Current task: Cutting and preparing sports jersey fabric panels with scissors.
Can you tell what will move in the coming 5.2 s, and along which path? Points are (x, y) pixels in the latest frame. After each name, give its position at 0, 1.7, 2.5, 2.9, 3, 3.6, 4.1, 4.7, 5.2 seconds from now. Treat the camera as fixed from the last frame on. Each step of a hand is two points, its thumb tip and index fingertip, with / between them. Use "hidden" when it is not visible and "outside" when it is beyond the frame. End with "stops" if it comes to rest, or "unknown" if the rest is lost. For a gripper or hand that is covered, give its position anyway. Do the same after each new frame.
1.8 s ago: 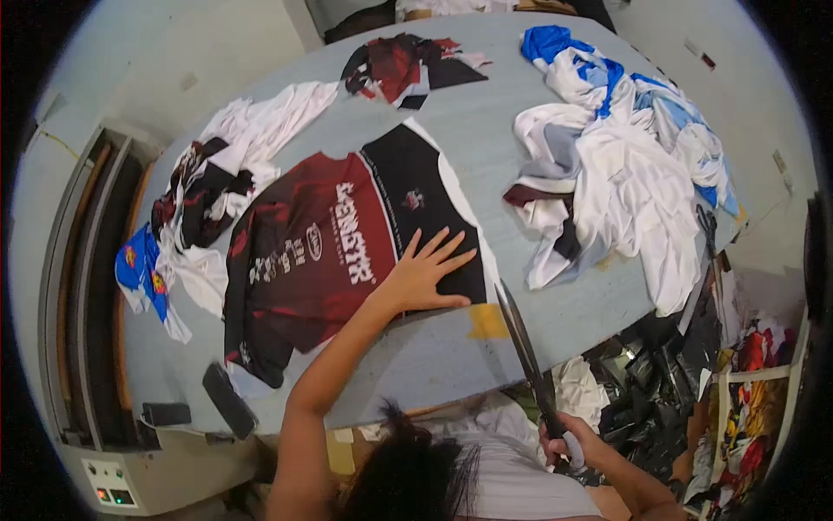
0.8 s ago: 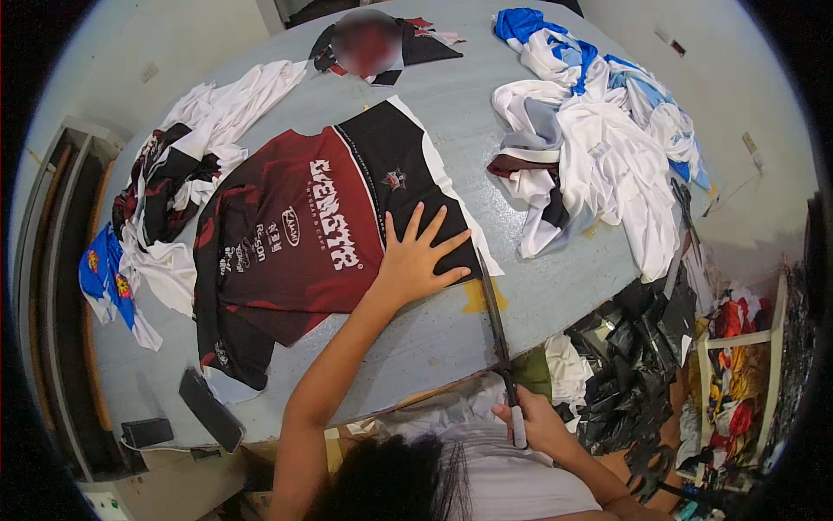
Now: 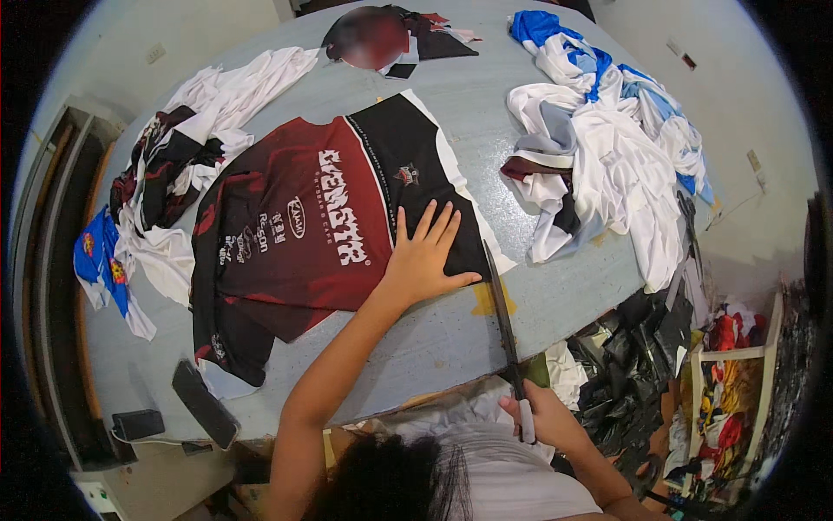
large black tailor's scissors: (509, 345) (499, 317) (498, 311) (498, 305) (499, 305) (518, 346) (666, 301) (591, 322) (517, 381)
red and black jersey panel with sponsor logos: (323, 219) (323, 219) (323, 219) (323, 219) (323, 219) (323, 219) (323, 219) (317, 255) (321, 249)
right hand: (499, 402)/(517, 408) (488, 354)/(506, 370) (484, 341)/(506, 361) (483, 330)/(505, 349) (486, 330)/(505, 351) (519, 383)/(521, 391) (628, 360)/(621, 360) (590, 367)/(586, 367) (547, 441)/(550, 435)

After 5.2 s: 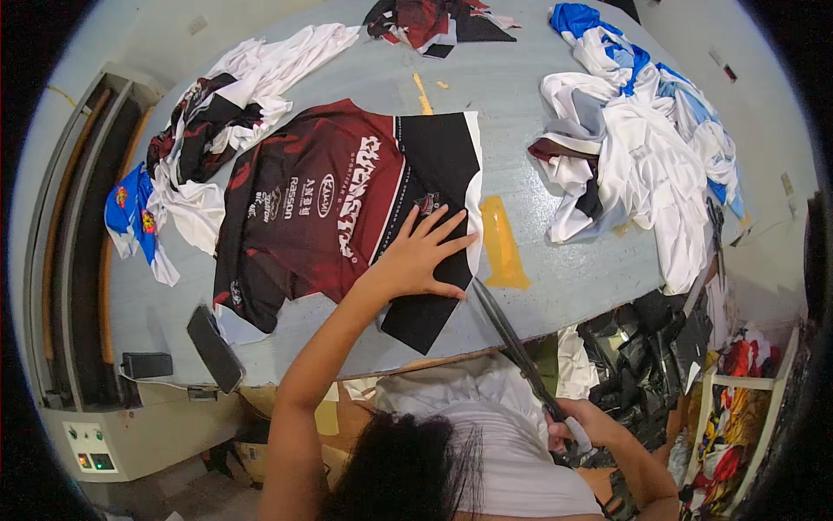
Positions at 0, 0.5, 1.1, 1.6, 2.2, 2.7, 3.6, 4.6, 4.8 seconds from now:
large black tailor's scissors: (523, 362) (511, 351) (510, 352) (496, 337) (493, 329) (493, 331) (491, 330) (484, 315) (483, 299)
right hand: (544, 429)/(549, 424) (513, 409)/(529, 412) (503, 411)/(522, 416) (485, 395)/(504, 397) (481, 382)/(496, 387) (479, 379)/(493, 391) (472, 378)/(487, 394) (467, 347)/(482, 372) (464, 331)/(480, 358)

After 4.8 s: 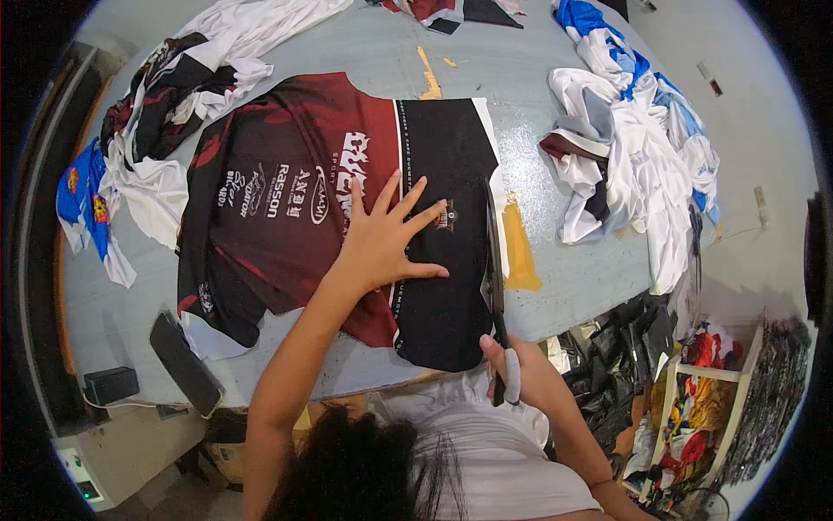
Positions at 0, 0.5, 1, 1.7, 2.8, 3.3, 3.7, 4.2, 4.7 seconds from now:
large black tailor's scissors: (497, 302) (497, 294) (522, 298) (513, 271) (534, 284) (548, 325) (642, 310) (549, 289) (536, 257)
red and black jersey panel with sponsor logos: (333, 211) (336, 214) (345, 237) (343, 240) (340, 228) (340, 228) (340, 228) (323, 230) (328, 232)
left hand: (444, 274)/(443, 203) (447, 279)/(444, 206) (486, 261)/(462, 206) (472, 222)/(462, 156) (472, 195)/(446, 147) (514, 244)/(515, 194) (576, 375)/(591, 360) (459, 180)/(437, 151) (473, 200)/(446, 144)
right hand: (482, 339)/(491, 363) (481, 329)/(492, 360) (518, 338)/(525, 352) (505, 297)/(516, 326) (545, 326)/(543, 340) (532, 380)/(538, 384) (613, 364)/(606, 364) (561, 330)/(549, 340) (554, 301)/(559, 320)

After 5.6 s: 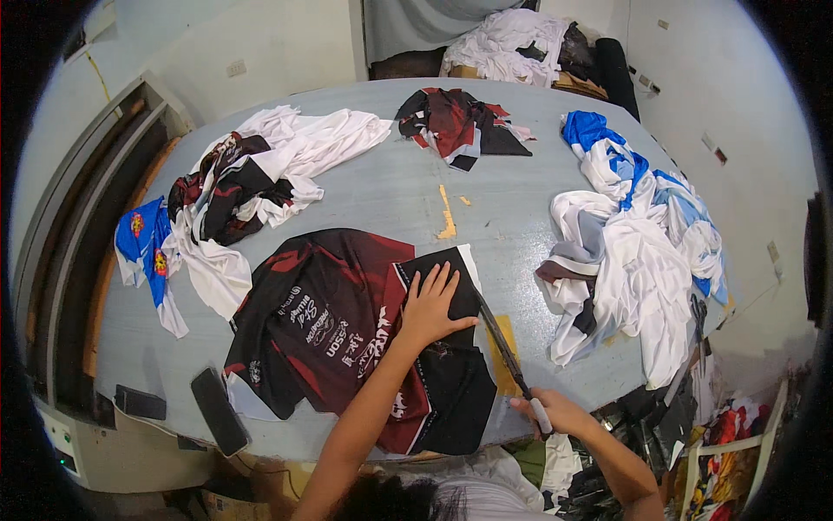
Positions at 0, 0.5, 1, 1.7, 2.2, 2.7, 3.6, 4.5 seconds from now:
large black tailor's scissors: (513, 366) (512, 364) (505, 352) (495, 331) (491, 316) (522, 387) (619, 403) (510, 377)
red and black jersey panel with sponsor logos: (362, 339) (362, 339) (362, 339) (362, 339) (362, 339) (356, 337) (355, 343) (492, 186)
right hand: (513, 402)/(521, 408) (511, 402)/(523, 406) (503, 389)/(518, 397) (496, 361)/(517, 386) (485, 343)/(509, 361) (514, 413)/(507, 434) (599, 426)/(599, 432) (505, 412)/(527, 395)

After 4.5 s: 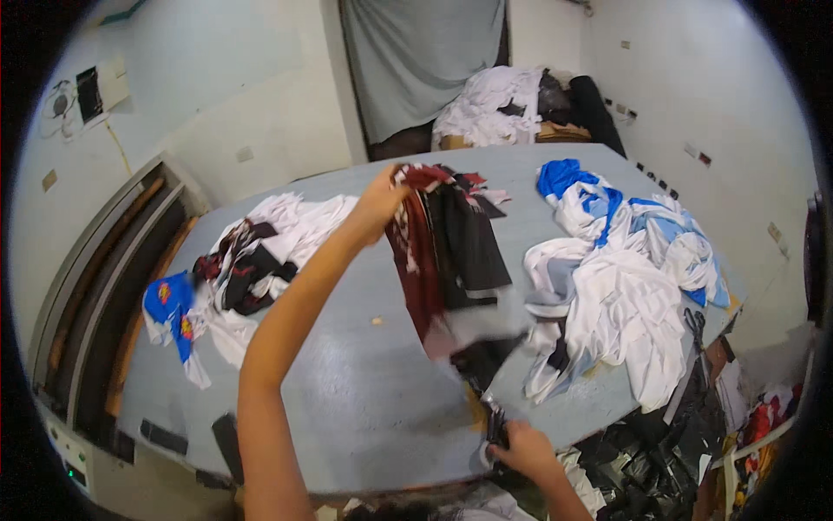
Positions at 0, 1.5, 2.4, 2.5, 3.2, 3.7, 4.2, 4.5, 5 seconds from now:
large black tailor's scissors: (492, 417) (513, 445) (513, 445) (513, 445) (513, 445) (513, 445) (513, 445) (498, 389) (516, 461)
red and black jersey panel with sponsor logos: (445, 254) (475, 194) stops
white fabric sheet with red and black jersey print: (612, 313) (567, 305) (562, 360) (543, 371) (530, 365) (555, 321) (531, 294) (535, 300) (538, 304)
left hand: (413, 189)/(419, 170) (410, 262)/(414, 260) (445, 404)/(454, 398) (448, 447)/(461, 440) (509, 311)/(505, 300) (482, 238)/(463, 242) (452, 272)/(452, 264) (511, 344)/(524, 333) (492, 331)/(498, 328)
right hand: (490, 449)/(512, 433) (590, 492)/(585, 440) (691, 417)/(697, 415) (664, 463)/(670, 458) (573, 364)/(591, 341) (640, 336)/(656, 330) (593, 296)/(600, 287) (490, 448)/(501, 425) (532, 494)/(533, 493)

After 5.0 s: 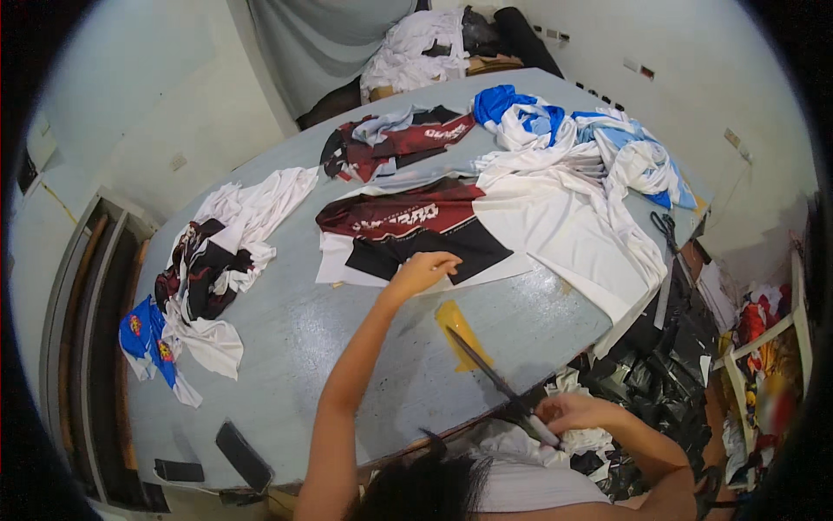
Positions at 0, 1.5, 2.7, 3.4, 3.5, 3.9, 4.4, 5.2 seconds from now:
large black tailor's scissors: (510, 393) (538, 346) (544, 330) (538, 329) (539, 330) (537, 328) (521, 319) (522, 320)
left hand: (455, 265)/(460, 261) (507, 303)/(486, 264) unknown
right hand: (538, 424)/(539, 422) (547, 385)/(559, 401) (559, 361)/(572, 374) (556, 358)/(571, 372) (556, 357)/(572, 371) (557, 358)/(573, 371) (535, 344)/(555, 363) (539, 347)/(559, 363)

